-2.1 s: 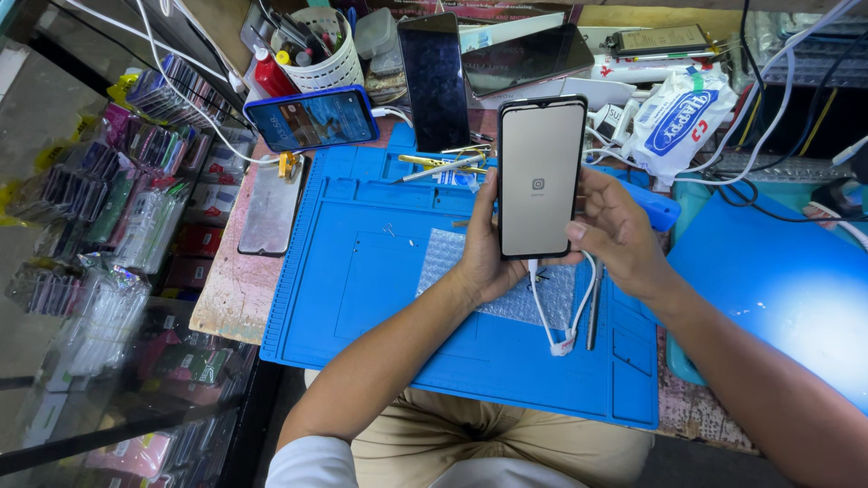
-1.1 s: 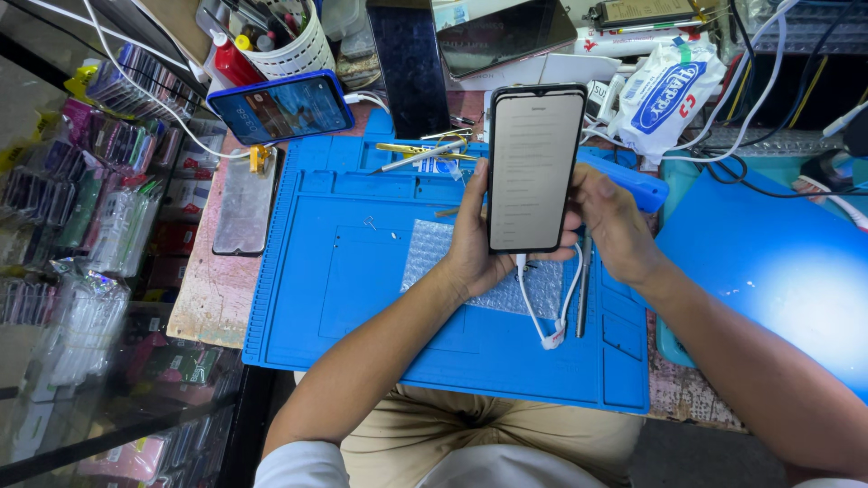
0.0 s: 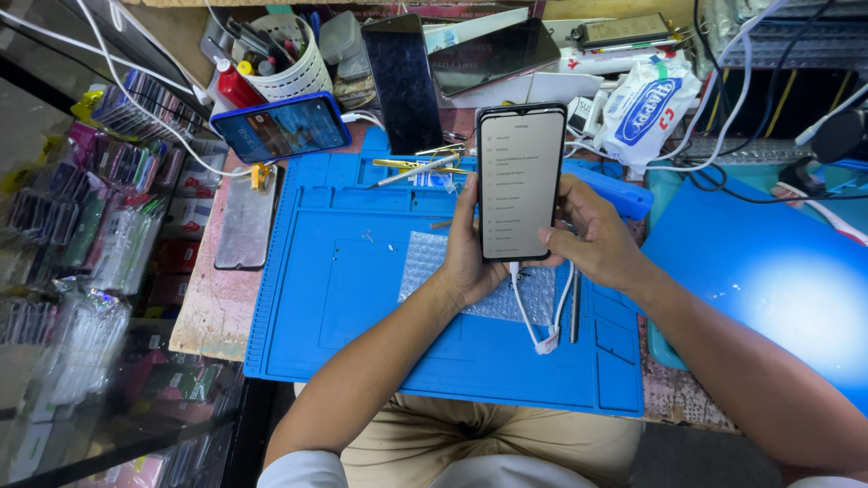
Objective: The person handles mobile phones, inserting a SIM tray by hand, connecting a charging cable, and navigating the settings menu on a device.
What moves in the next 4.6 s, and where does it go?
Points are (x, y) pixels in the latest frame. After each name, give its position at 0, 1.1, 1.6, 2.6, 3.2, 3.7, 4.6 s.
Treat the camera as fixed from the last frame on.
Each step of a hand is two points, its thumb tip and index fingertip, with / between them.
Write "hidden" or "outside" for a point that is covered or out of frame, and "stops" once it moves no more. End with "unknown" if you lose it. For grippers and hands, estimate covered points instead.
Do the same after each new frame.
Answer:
black smartphone: (519, 183) (524, 185) (525, 185) (523, 183) (523, 184) (505, 172) (507, 173)
right hand: (543, 235)/(531, 191) (537, 228)/(533, 202) (541, 223)/(536, 195) (537, 243)/(531, 190) (539, 225)/(570, 148) (533, 257)/(527, 180) (532, 259)/(525, 184)

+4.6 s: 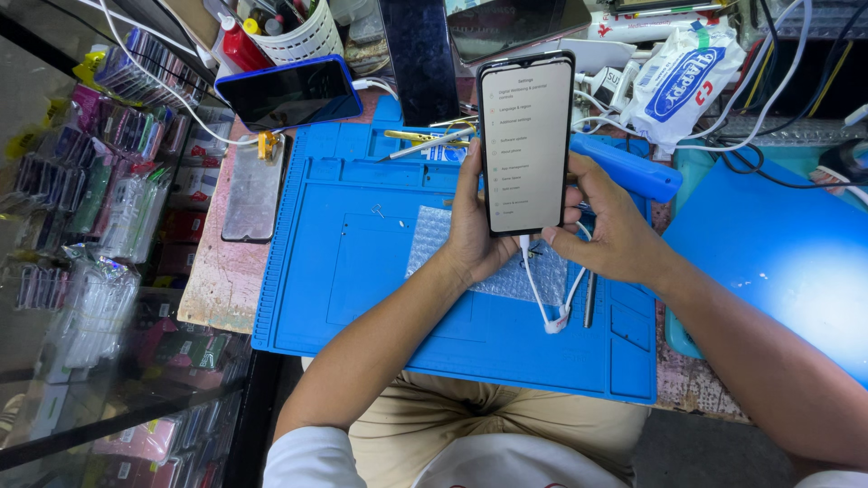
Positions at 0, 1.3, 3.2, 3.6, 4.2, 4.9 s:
black smartphone: (525, 144) (533, 148) (525, 174) (531, 168) (530, 149) (536, 149)
left hand: (468, 142)/(565, 161) (472, 141)/(563, 157) (477, 152)/(535, 160) (490, 147)/(550, 156) (477, 140)/(562, 148) (482, 139)/(546, 148)
right hand: (547, 236)/(544, 156) (523, 209)/(558, 125) (553, 197)/(541, 167) (548, 203)/(565, 131) (555, 197)/(591, 119) (561, 188)/(575, 152)

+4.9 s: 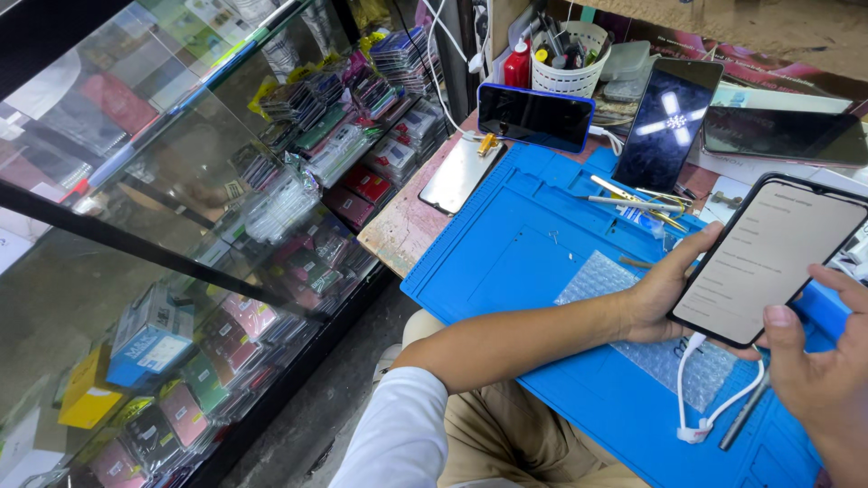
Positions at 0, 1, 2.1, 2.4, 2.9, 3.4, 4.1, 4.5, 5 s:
black smartphone: (768, 260) (795, 275) (776, 267) (777, 266) (773, 269) (778, 274) stops
white charging cable: (693, 434) (708, 446) (716, 441) (715, 442) (714, 442) (714, 443) (712, 445) (717, 446) (702, 443)
left hand: (713, 224)/(777, 264) (740, 232)/(815, 277) (724, 223)/(817, 287) (723, 224)/(816, 288) (722, 226)/(813, 289) (726, 230)/(810, 289) (727, 233)/(808, 288) (727, 231)/(810, 288) (723, 229)/(805, 282)
right hand: (776, 311)/(815, 284) (787, 337)/(807, 279) (761, 324)/(798, 271) (763, 328)/(801, 271) (763, 335)/(802, 271) (772, 321)/(797, 281) (789, 320)/(796, 286) (798, 319)/outside (755, 323)/(847, 269)

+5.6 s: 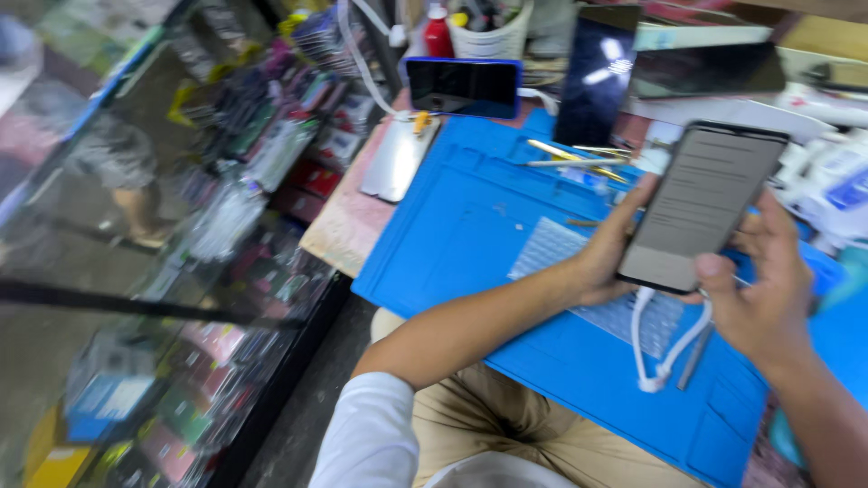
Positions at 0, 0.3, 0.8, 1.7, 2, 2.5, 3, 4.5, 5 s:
black smartphone: (700, 207) (708, 214) (699, 210) (703, 212) (703, 212) (702, 211) (698, 210) (638, 286) (626, 295)
white charging cable: (652, 382) (671, 389) (676, 389) (677, 392) (677, 392) (676, 391) (681, 387) (704, 234) (772, 431)
left hand: (644, 177)/(715, 205) (662, 177)/(752, 221) (656, 177)/(751, 224) (657, 179)/(753, 225) (657, 178)/(754, 228) (658, 179)/(758, 228) (660, 174)/(765, 226) (492, 421)/(513, 417) (459, 436)/(440, 396)
right hand: (702, 259)/(761, 191) (724, 259)/(797, 188) (704, 275)/(780, 192) (710, 281)/(784, 195) (707, 280)/(787, 193) (699, 277)/(785, 195) (704, 281)/(783, 192) (658, 357)/(670, 267) (773, 468)/(783, 463)

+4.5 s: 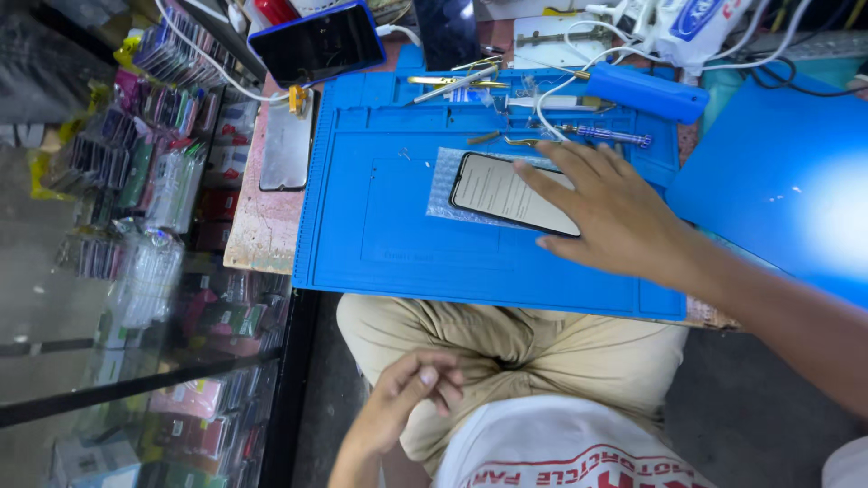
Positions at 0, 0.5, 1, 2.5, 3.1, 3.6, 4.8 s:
white charging cable: (548, 125) (654, 274) stops
thin silver hand tool: (454, 84) (454, 84) (454, 84) (456, 70) hidden hidden outside
left hand: (433, 368)/(453, 356) (422, 393)/(390, 366) (418, 381)/(390, 353) (456, 105)/(452, 92) (461, 81)/(453, 66) (437, 72)/(472, 1) outside
right hand: (547, 251)/(528, 166) (668, 304)/(673, 297) (678, 325)/(679, 306) (654, 326)/(668, 304) (667, 310)/(677, 298) (666, 324)/(679, 309) (670, 332)/(680, 321)

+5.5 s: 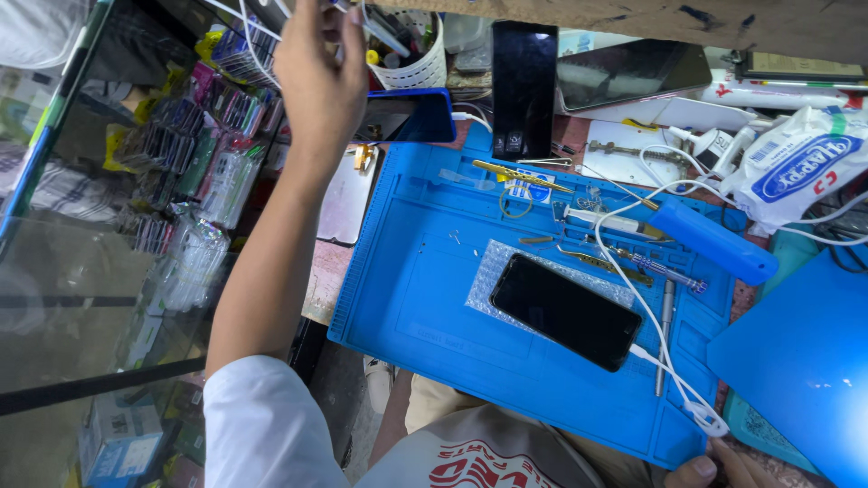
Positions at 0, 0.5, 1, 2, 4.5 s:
left hand: (349, 7)/outside (356, 7)/outside (367, 14)/(360, 10) (376, 123)/(363, 85) (288, 167)/(287, 166)

